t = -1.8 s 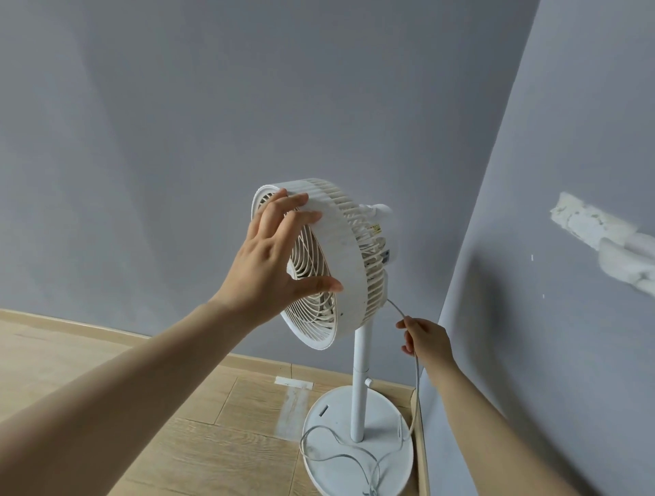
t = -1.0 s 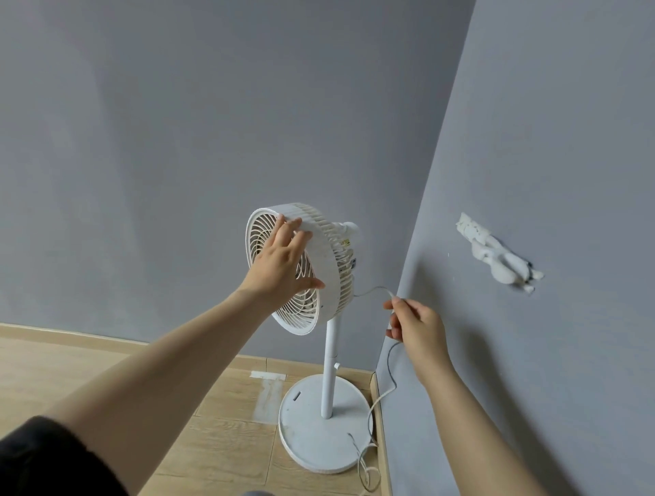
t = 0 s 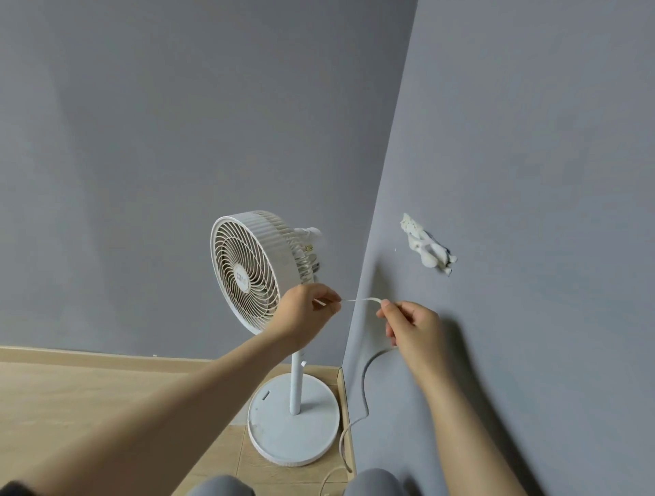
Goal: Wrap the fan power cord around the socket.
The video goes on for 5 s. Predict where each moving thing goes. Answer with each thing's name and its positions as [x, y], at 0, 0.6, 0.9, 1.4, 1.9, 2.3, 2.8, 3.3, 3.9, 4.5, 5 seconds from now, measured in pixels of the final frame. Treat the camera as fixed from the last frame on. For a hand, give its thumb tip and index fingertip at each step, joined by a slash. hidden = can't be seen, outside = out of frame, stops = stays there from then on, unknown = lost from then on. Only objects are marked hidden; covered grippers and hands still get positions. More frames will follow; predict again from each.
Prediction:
white fan power cord: [364, 389] [379, 368] [387, 349] [394, 344] [398, 333] [395, 323] [392, 322] [390, 331] [395, 338] [399, 323] [392, 316]
left hand: [337, 304]/[340, 301] [370, 287]/[368, 287] [377, 283]/[376, 284] [378, 273]/[379, 273] [379, 246]/[381, 247] [389, 235]/[390, 237] [403, 247]/[405, 248] [399, 248]/[397, 246] [379, 325]/[379, 334] [375, 330]/[379, 351] [368, 318]/[371, 331]
right hand: [386, 302]/[378, 319] [400, 283]/[389, 298] [411, 283]/[401, 288] [421, 255]/[409, 264] [423, 257]/[412, 263] [427, 249]/[415, 244] [435, 249]/[421, 244] [437, 270]/[427, 265] [442, 283]/[430, 280] [442, 286]/[431, 283] [440, 293]/[433, 290]

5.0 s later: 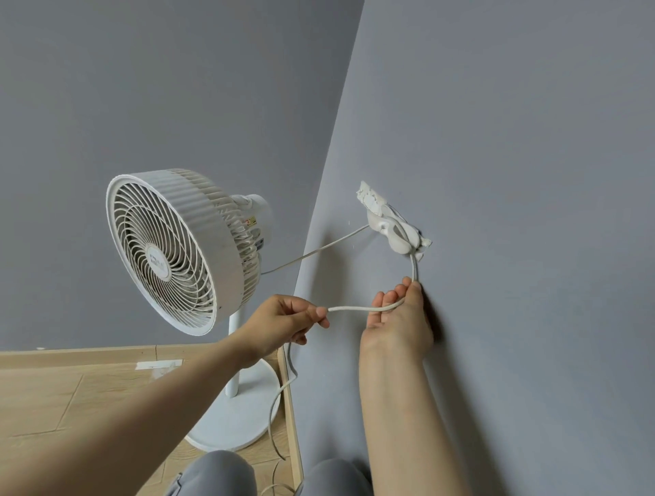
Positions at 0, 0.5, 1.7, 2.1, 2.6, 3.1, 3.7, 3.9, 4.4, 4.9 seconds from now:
white fan power cord: [353, 308] [328, 303] [305, 302] [298, 284] [312, 258] [322, 243] [331, 237] [336, 238] [340, 257] [345, 281]
left hand: [324, 310]/[328, 326] [296, 314]/[303, 325] [280, 323]/[289, 331] [278, 323]/[286, 330] [292, 307]/[301, 312] [298, 290]/[310, 291] [303, 285]/[317, 285] [303, 287]/[317, 289] [293, 308]/[307, 314] [288, 325]/[302, 334]
right hand: [408, 281]/[402, 278] [375, 272]/[366, 271] [334, 289]/[330, 289] [326, 257]/[327, 260] [340, 224]/[340, 226] [358, 202]/[357, 206] [381, 176]/[376, 184] [392, 179]/[390, 187] [413, 209]/[409, 213] [414, 243]/[409, 246]

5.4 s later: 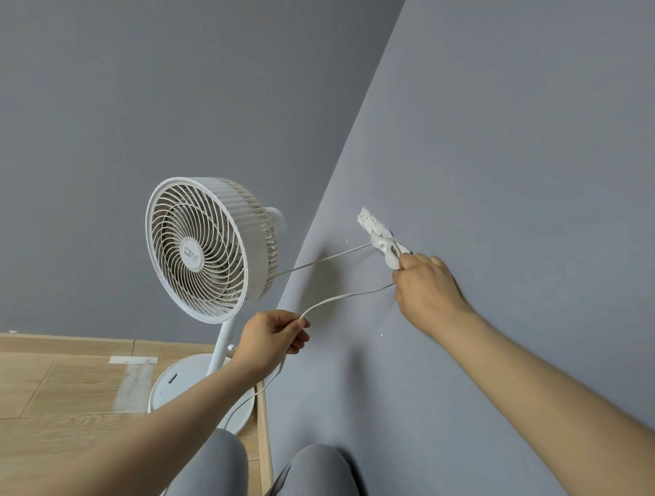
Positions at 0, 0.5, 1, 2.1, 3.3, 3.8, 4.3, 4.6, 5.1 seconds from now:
white fan power cord: [349, 295] [338, 299] [335, 296] [313, 289] [331, 252] [343, 240] [350, 247] [351, 254] [365, 290]
left hand: [297, 321]/[308, 328] [295, 325]/[306, 334] [298, 333]/[301, 342] [298, 320]/[301, 327] [314, 285]/[318, 289] [321, 280]/[327, 286] [322, 286]/[328, 294] [316, 293]/[323, 300] [324, 316]/[329, 323]
right hand: [418, 316]/[412, 307] [384, 325]/[385, 301] [372, 300]/[374, 280] [336, 273]/[337, 276] [363, 225]/[360, 224] [382, 208]/[379, 207] [405, 211]/[399, 217] [411, 223]/[402, 230] [413, 262]/[406, 266]

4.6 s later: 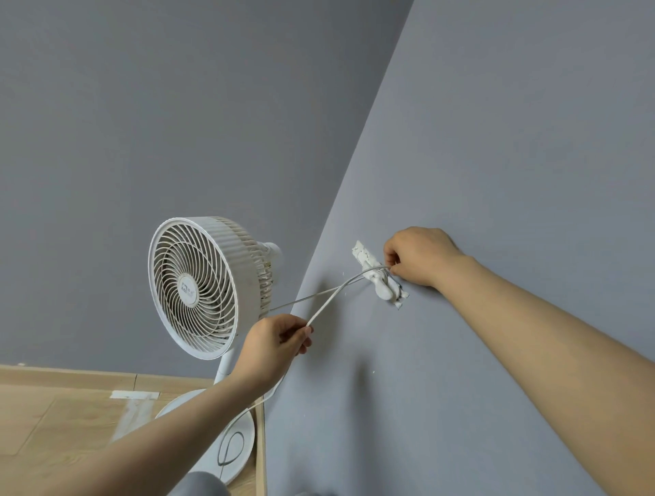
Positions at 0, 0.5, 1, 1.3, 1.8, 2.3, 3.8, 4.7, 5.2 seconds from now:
white fan power cord: [339, 289] [353, 326] [343, 342] [341, 341] [330, 335] [314, 342] [322, 292] [340, 283] [347, 296]
left hand: [304, 329]/[311, 336] [311, 353]/[316, 361] [312, 364]/[314, 372] [315, 368]/[318, 373] [306, 375]/[308, 381] [295, 361]/[288, 367] [301, 330]/[305, 337] [314, 322]/[319, 332] [307, 327]/[311, 340]
right hand: [398, 258]/[389, 265] [401, 297]/[395, 302] [397, 319]/[386, 319] [381, 325]/[367, 324] [361, 307]/[358, 312] [336, 319]/[333, 323] [348, 270]/[346, 268] [386, 241]/[375, 245] [396, 262]/[388, 266]

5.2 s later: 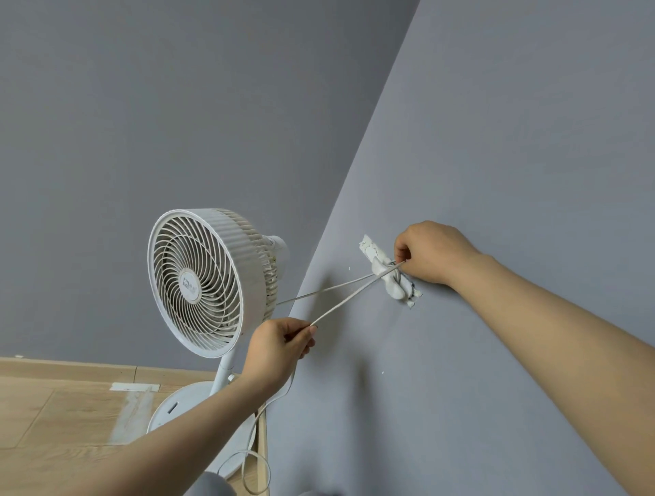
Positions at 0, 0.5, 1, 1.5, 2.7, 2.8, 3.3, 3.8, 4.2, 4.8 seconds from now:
white fan power cord: [355, 294] [368, 330] [360, 343] [347, 336] [315, 319] [315, 314] [328, 285] [329, 283] [334, 282] [335, 276]
left hand: [312, 326]/[317, 339] [328, 342]/[327, 356] [329, 359]/[329, 369] [322, 366]/[328, 374] [301, 354]/[304, 358] [302, 352]/[303, 357] [312, 325]/[308, 339] [304, 327]/[303, 337] [309, 321]/[312, 328] [302, 319]/[309, 326]
right hand: [407, 259]/[398, 262] [414, 311]/[407, 315] [408, 320]/[398, 321] [379, 321]/[374, 308] [341, 292]/[338, 298] [342, 286]/[340, 292] [354, 261]/[348, 265] [367, 260]/[367, 255] [381, 242]/[376, 244] [392, 250]/[384, 253]

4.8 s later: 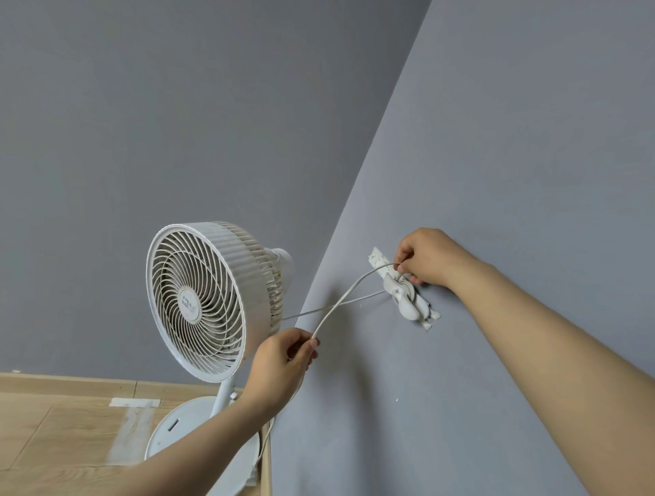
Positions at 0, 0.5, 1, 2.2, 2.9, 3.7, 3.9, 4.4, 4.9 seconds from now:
white fan power cord: [346, 295] [372, 332] [384, 366] [348, 345] [326, 349] [332, 308] [337, 305] [345, 300] [351, 294]
left hand: [310, 341]/[318, 349] [323, 362]/[328, 372] [342, 387]/[342, 398] [311, 378]/[321, 388] [311, 368]/[311, 378] [304, 354]/[315, 355] [302, 356]/[312, 358] [315, 345]/[326, 344] [320, 336]/[330, 336]
right hand: [407, 266]/[399, 270] [423, 309]/[414, 312] [443, 337]/[414, 314] [382, 332]/[383, 327] [355, 329]/[345, 335] [364, 287]/[360, 289] [367, 285]/[366, 283] [387, 260]/[386, 263] [408, 250]/[396, 257]

